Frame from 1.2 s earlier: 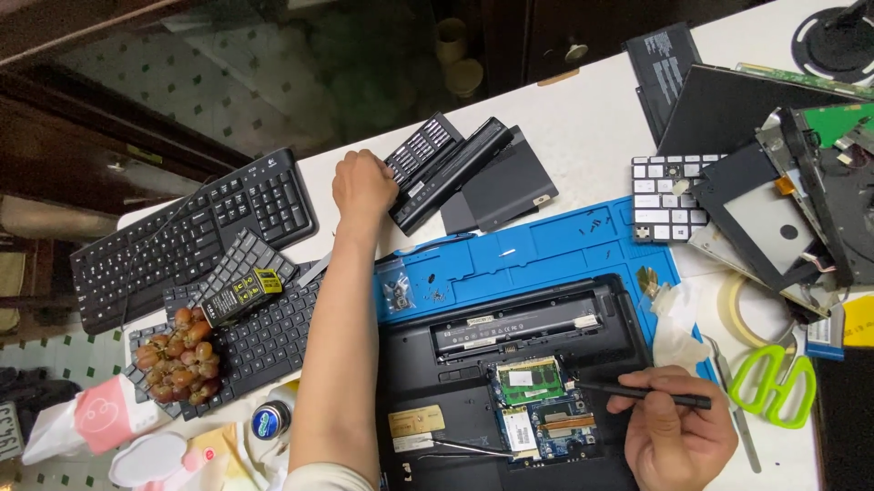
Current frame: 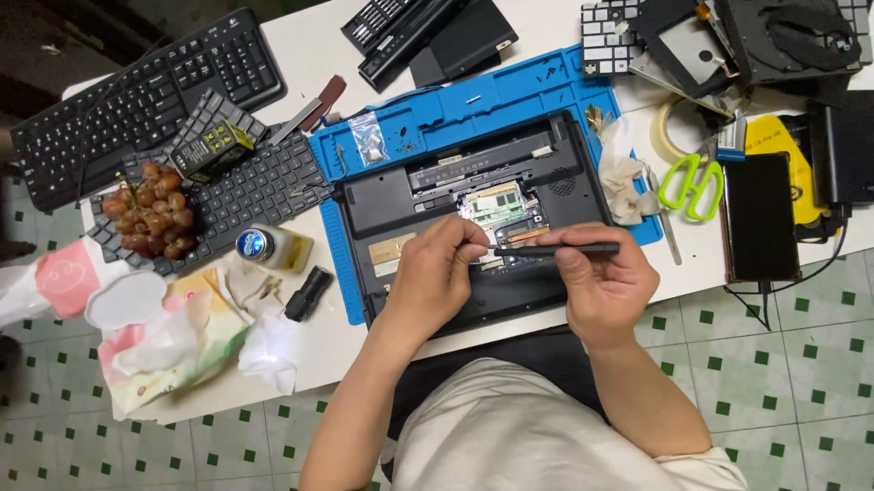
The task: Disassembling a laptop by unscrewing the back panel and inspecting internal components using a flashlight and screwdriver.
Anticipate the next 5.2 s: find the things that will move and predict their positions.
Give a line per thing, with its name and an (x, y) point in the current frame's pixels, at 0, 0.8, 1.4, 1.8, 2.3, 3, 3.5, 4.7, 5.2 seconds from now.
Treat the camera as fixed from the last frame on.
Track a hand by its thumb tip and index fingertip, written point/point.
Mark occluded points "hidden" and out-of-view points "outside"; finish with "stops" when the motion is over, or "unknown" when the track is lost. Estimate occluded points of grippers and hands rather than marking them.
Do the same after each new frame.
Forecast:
black precision screwdriver: (554, 250) (518, 298) (502, 210) (479, 203) (469, 207) (456, 215) (456, 209) hidden hidden
left hand: (488, 244)/(486, 249) (460, 322)/(467, 325) (442, 280)/(431, 257) (360, 308)/(351, 300) (344, 325)/(336, 322) (338, 325)/(333, 321) (334, 326)/(330, 321) (329, 330)/(333, 323) (327, 332)/(330, 327)
right hand: (562, 246)/(567, 245) (518, 297)/(533, 265) (486, 225)/(521, 194) (466, 216)/(496, 187) (460, 220)/(476, 194) (453, 219)/(458, 216) (447, 215)/(456, 200) (461, 222)/(497, 221) (466, 229)/(491, 224)

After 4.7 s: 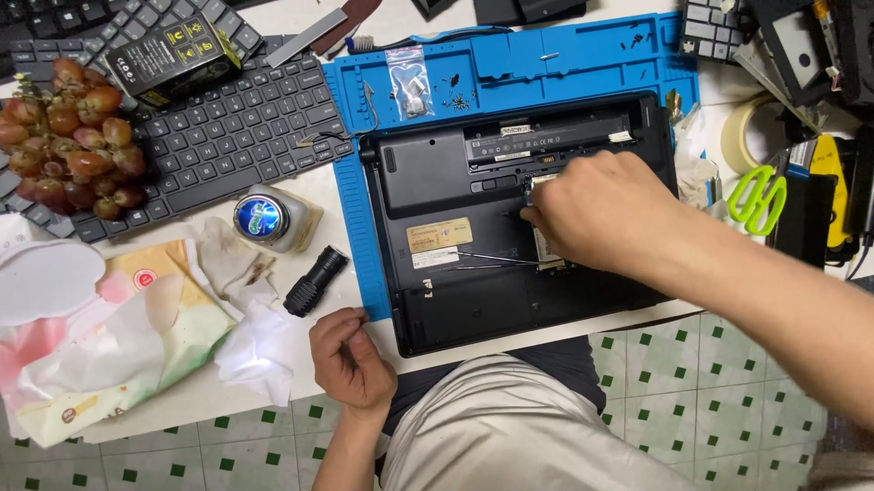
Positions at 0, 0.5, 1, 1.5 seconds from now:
right hand: (528, 213)/(565, 216) (522, 219)/(550, 215) (543, 215)/(540, 229) (589, 222)/(562, 230)

